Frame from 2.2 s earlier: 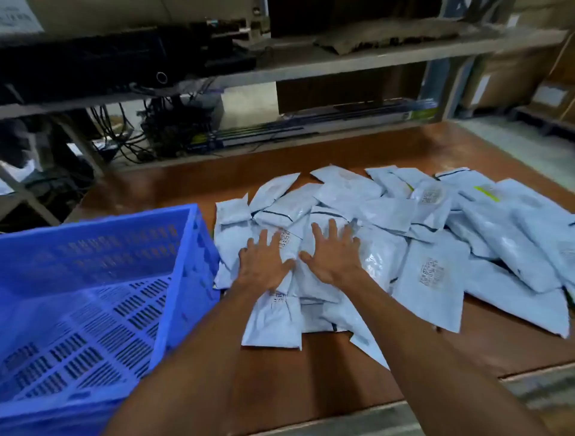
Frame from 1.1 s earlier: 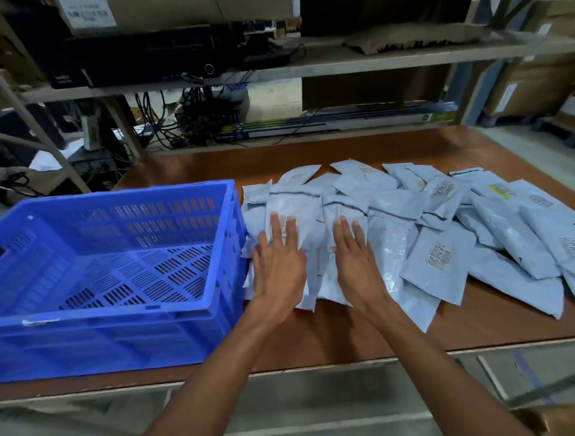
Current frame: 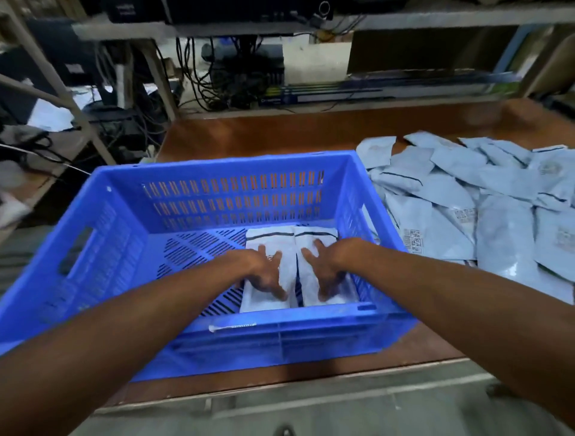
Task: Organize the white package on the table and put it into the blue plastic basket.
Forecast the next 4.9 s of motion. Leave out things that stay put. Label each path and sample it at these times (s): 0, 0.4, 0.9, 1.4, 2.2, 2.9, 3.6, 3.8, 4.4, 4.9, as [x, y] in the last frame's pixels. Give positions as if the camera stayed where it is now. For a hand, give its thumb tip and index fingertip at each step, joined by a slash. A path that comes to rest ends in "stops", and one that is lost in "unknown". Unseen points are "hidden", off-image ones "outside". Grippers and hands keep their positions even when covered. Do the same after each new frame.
white package with QR label: hidden hidden [424, 232] [427, 255] [469, 150] [167, 248] [165, 275] [170, 266] stops
glossy white package: [505, 238] [505, 238] [505, 238] [479, 259] [504, 167] [230, 248] [218, 267] [222, 258] stops
flat white package with black stripe: hidden hidden [458, 274] [458, 274] [458, 274] [458, 274] [458, 274] [458, 274] [458, 274] [427, 268]
white package with QR label: hidden hidden hidden hidden hidden hidden hidden hidden [498, 233] [467, 222]
left hand: [289, 293]/[278, 247] [319, 212]/[307, 202] [453, 256]/[432, 230] [449, 265]/[423, 235] [489, 169]/[474, 127] [174, 253]/[176, 243] [178, 298]/[184, 252] [194, 252]/[191, 217] [475, 254]/[460, 228] [444, 281]/[434, 258]
right hand: [320, 296]/[301, 243] [324, 193]/[324, 186] [488, 251]/[505, 226] [474, 261]/[484, 231] [523, 189]/[520, 147] [221, 248]/[218, 220] [201, 308]/[206, 250] [206, 253]/[217, 227] [490, 214]/[478, 205] [462, 249]/[456, 229]

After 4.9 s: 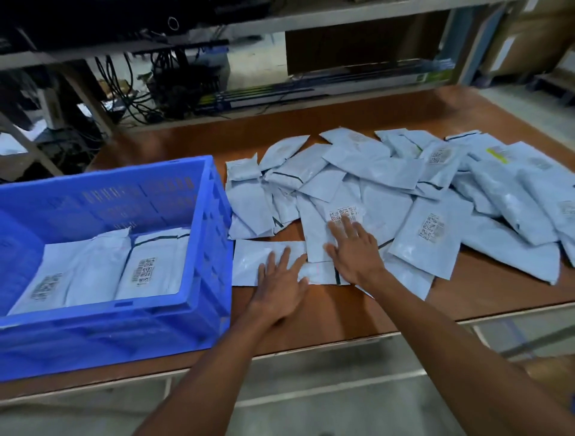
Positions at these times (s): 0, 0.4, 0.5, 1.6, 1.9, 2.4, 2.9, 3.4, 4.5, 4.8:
flat white package with black stripe: [283, 263] [293, 287] [293, 286] [274, 291] [251, 211] [90, 211] [137, 258] [146, 262] stops
white package: [316, 229] [326, 236] [325, 238] [317, 269] [319, 223] [130, 183] [180, 251] stops
white package with QR label: [346, 216] [354, 233] [354, 233] [354, 233] [354, 233] [354, 233] [354, 233] [354, 233] [332, 261] [330, 267]
left hand: [306, 275]/[304, 253] [285, 287]/[304, 277] [308, 279]/[305, 267] [288, 302]/[286, 279] [272, 216]/[267, 193] [104, 221]/[109, 214] [147, 266]/[148, 243] [161, 205]/[164, 190] [267, 247]/[268, 226] [262, 232]/[262, 210]
right hand: [327, 243]/[330, 224] [350, 266]/[344, 255] [338, 274]/[337, 260] [317, 284]/[311, 257] [315, 222]/[307, 201] [130, 197]/[124, 173] [171, 285]/[183, 249] [172, 170]/[171, 161] [307, 258]/[310, 234] [313, 265]/[313, 237]

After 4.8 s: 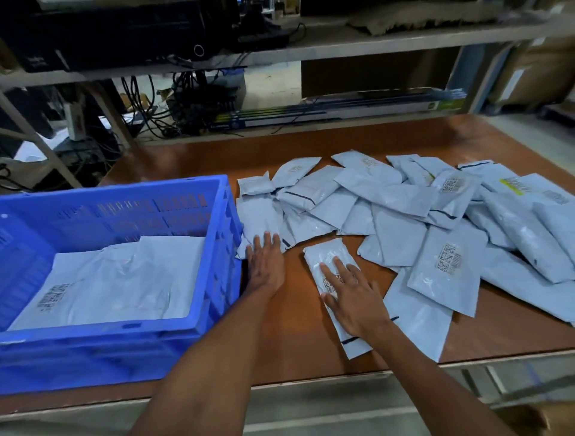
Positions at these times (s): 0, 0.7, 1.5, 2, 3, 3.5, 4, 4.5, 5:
white package: [261, 225] [280, 281] [288, 295] [85, 229] [43, 296] [50, 287] stops
white package with QR label: [340, 292] [349, 301] [353, 299] [185, 204] [93, 285] [92, 278] stops
flat white package: hidden hidden hidden [237, 315] [237, 315] [237, 315] [288, 292] [289, 300] [294, 299]
white package with QR label: [449, 263] [449, 263] [449, 263] [449, 263] [449, 263] [449, 263] [449, 263] [429, 280] [383, 295]
left hand: [271, 253]/[272, 230] [302, 270]/[286, 244] [297, 278]/[294, 254] [90, 192]/[93, 166] [47, 298]/[71, 260] [276, 220]/[277, 194] [319, 300]/[304, 269] [323, 297]/[311, 265] [312, 302]/[315, 269]
right hand: [322, 290]/[323, 261] [324, 293]/[332, 263] [342, 284]/[343, 259] [153, 181]/[157, 157] [81, 292]/[98, 253] [296, 201]/[292, 193] [361, 298]/[386, 278] [398, 280]/[425, 262] [363, 275]/[390, 256]

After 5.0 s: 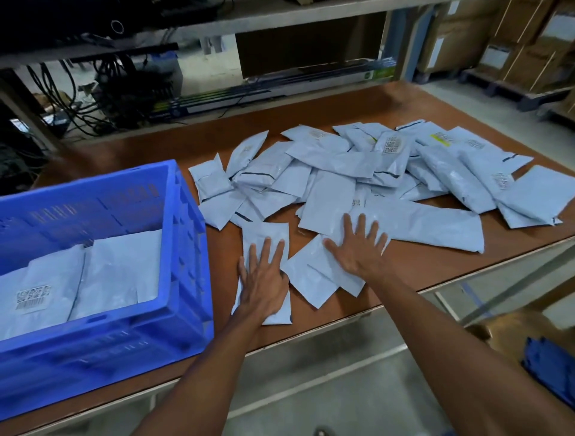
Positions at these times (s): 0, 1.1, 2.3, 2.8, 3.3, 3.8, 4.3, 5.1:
flat white package: [265, 270] [83, 161] [99, 283] stops
white package with QR label: [346, 252] [213, 152] [148, 268] stops
white package: [220, 209] hidden hidden hidden [223, 206] [238, 222] [248, 244] [198, 149]
white package with black stripe: [264, 165] [264, 165] [264, 165] [264, 165] [269, 171] [302, 193] [303, 205] [270, 138]
left hand: [283, 271]/[281, 239] [118, 145]/[112, 100] [120, 204]/[126, 188] [239, 196]/[234, 188] [246, 201]/[228, 186] [270, 237]/[254, 225] [258, 234]/[250, 221] [222, 169]/[212, 128]
right hand: [326, 237]/[348, 215] [205, 169]/[198, 116] [133, 177]/[138, 169] [270, 181]/[275, 162] [259, 199]/[256, 180] [301, 227]/[305, 220] [301, 234]/[300, 206] [258, 168]/[261, 130]

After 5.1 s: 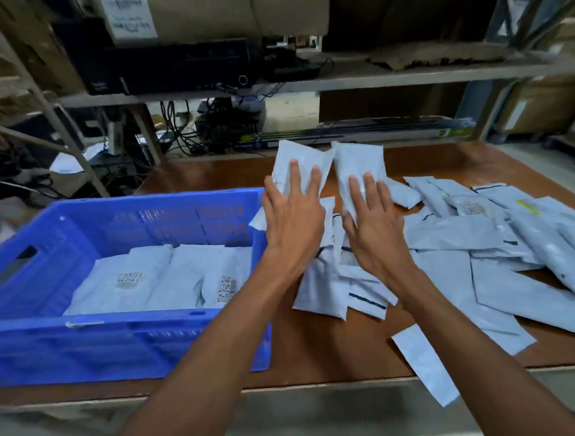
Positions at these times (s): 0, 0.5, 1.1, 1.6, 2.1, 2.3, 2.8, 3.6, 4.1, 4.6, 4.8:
white package: [296, 184] [155, 248] [176, 276] stops
white package with black stripe: [361, 184] [180, 219] [223, 266] [223, 272] stops
white package: [322, 288] [322, 288] [322, 288] [322, 288] [323, 281] [316, 281] [309, 287] [304, 243] [148, 175] [60, 260] [70, 282]
white package with black stripe: hidden hidden hidden [336, 248] [350, 243] [365, 241] [363, 257] [363, 228] [235, 156] [89, 258] [114, 272]
left hand: [312, 204]/[311, 168] [161, 243]/[157, 220] [176, 276]/[174, 271] [278, 217]/[272, 208] [345, 290]/[325, 267] [333, 294]/[313, 272] [328, 299]/[311, 274] [313, 253]/[307, 231] [163, 187]/[157, 161] [62, 264]/[69, 254] [88, 289]/[95, 269]
right hand: [345, 208]/[354, 176] [165, 231]/[180, 213] [205, 299]/[213, 263] [324, 211]/[323, 212] [347, 271]/[345, 250] [366, 272]/[364, 260] [357, 279]/[366, 266] [379, 239]/[374, 216] [249, 179]/[246, 152] [102, 256]/[104, 248] [94, 291]/[128, 281]

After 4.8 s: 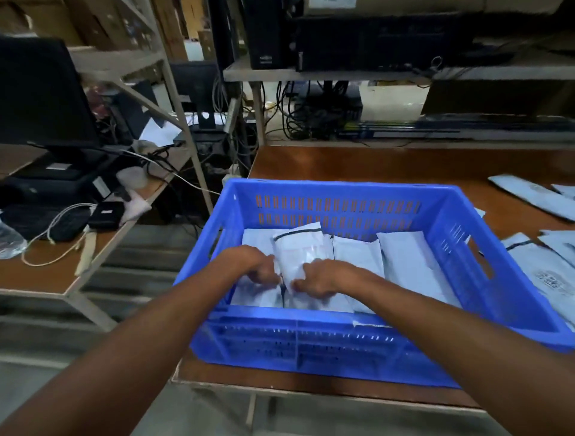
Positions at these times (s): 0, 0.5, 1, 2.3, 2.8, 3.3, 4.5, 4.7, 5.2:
small white package with QR label: [478, 229] [478, 229] [478, 229] [492, 276] [488, 281] [560, 172] [262, 263] stops
white package with QR label and black stripe: [544, 274] [544, 274] [544, 274] outside outside outside [359, 269] stops
left hand: [280, 275]/[270, 253] [276, 282]/[271, 248] [529, 221]/[514, 196] [529, 287]/[495, 259] [506, 300]/[495, 274] outside [283, 279]/[270, 248] [291, 250]/[282, 222] outside
right hand: [293, 279]/[308, 271] [291, 278]/[303, 244] [574, 206]/[559, 191] [554, 302]/[543, 275] [565, 293]/[545, 276] outside [358, 285]/[357, 245] [352, 257]/[363, 224] outside

